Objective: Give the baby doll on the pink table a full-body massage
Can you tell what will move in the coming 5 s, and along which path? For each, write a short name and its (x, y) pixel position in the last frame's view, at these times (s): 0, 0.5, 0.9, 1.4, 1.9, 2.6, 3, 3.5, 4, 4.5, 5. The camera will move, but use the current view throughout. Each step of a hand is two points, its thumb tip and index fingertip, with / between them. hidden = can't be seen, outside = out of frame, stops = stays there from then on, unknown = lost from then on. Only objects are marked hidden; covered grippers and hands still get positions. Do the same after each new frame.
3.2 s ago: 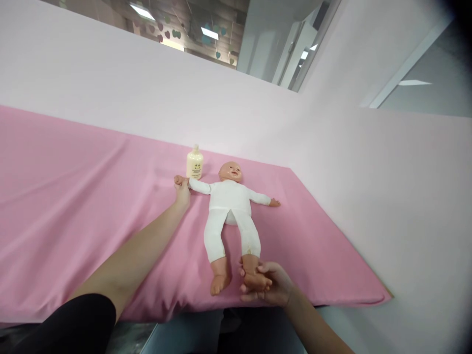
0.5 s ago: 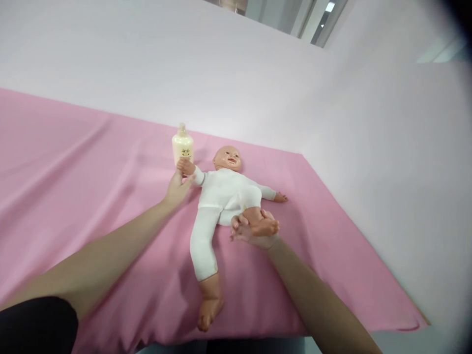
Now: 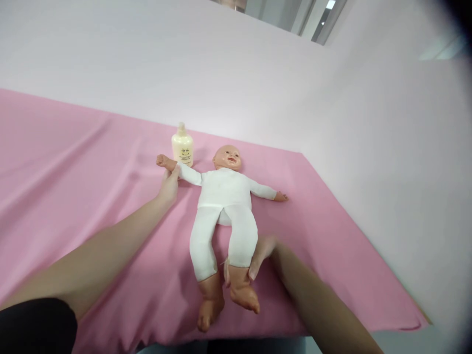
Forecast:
left hand: (179, 165)/(179, 161) (206, 188)/(208, 177) (210, 194)/(217, 183) (190, 169)/(187, 163) (187, 167)/(184, 160) (209, 193)/(214, 180) (199, 175)/(195, 169) (195, 173)/(192, 166) (208, 190)/(210, 177) (207, 188)/(209, 176) (193, 172)/(190, 165)
right hand: (255, 281)/(241, 283) (276, 238)/(252, 246) (260, 201)/(250, 212) (260, 250)/(236, 258) (258, 256)/(235, 266) (253, 199)/(244, 219) (261, 275)/(239, 277) (260, 271)/(242, 272) (256, 205)/(245, 227) (252, 204)/(242, 227) unknown

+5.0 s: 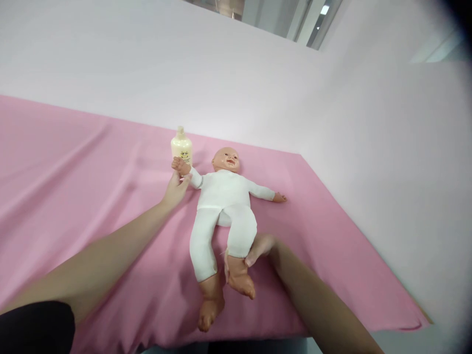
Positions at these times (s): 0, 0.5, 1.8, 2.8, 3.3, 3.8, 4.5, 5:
left hand: (192, 174)/(189, 167) (195, 175)/(190, 167) (208, 195)/(216, 186) (182, 168)/(181, 164) (181, 168)/(181, 165) (204, 188)/(205, 175) (209, 196)/(218, 187) (206, 192)/(211, 179)

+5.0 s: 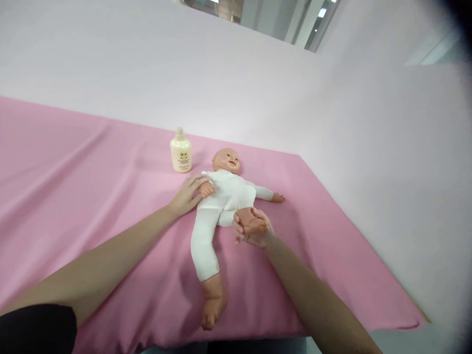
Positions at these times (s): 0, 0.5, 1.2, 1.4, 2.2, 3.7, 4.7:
left hand: (205, 193)/(210, 180) (185, 170)/(182, 163) (191, 174)/(188, 166) (198, 182)/(196, 170) (205, 192)/(211, 180) (206, 193)/(212, 182) (194, 177)/(192, 168)
right hand: (251, 208)/(239, 220) (249, 277)/(237, 272) (263, 251)/(239, 260) (261, 229)/(242, 241) (250, 206)/(240, 222) (252, 201)/(242, 217) (260, 233)/(239, 239)

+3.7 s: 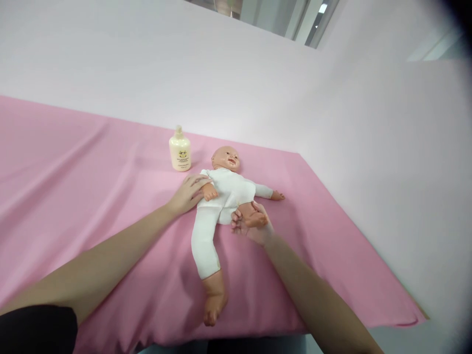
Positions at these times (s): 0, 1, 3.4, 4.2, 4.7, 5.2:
left hand: (206, 192)/(212, 181) (194, 176)/(192, 167) (187, 172)/(186, 165) (206, 191)/(209, 179) (180, 168)/(182, 166) (199, 182)/(198, 171)
right hand: (252, 199)/(242, 215) (260, 231)/(239, 237) unknown

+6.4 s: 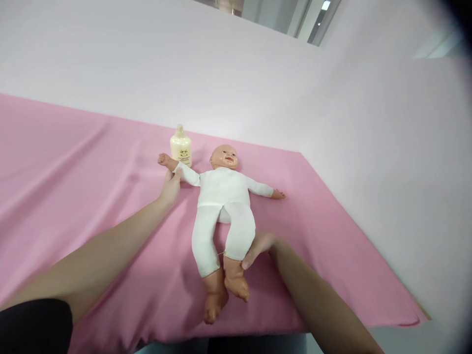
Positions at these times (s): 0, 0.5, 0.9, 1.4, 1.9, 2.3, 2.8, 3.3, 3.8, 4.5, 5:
left hand: (182, 167)/(182, 164) (200, 180)/(198, 169) (207, 191)/(213, 180) (191, 172)/(188, 165) (192, 172)/(189, 166) (207, 191)/(212, 179) (206, 187)/(207, 175) (187, 169)/(185, 165) (203, 184)/(203, 174) (207, 190)/(211, 178) (201, 181)/(200, 175)

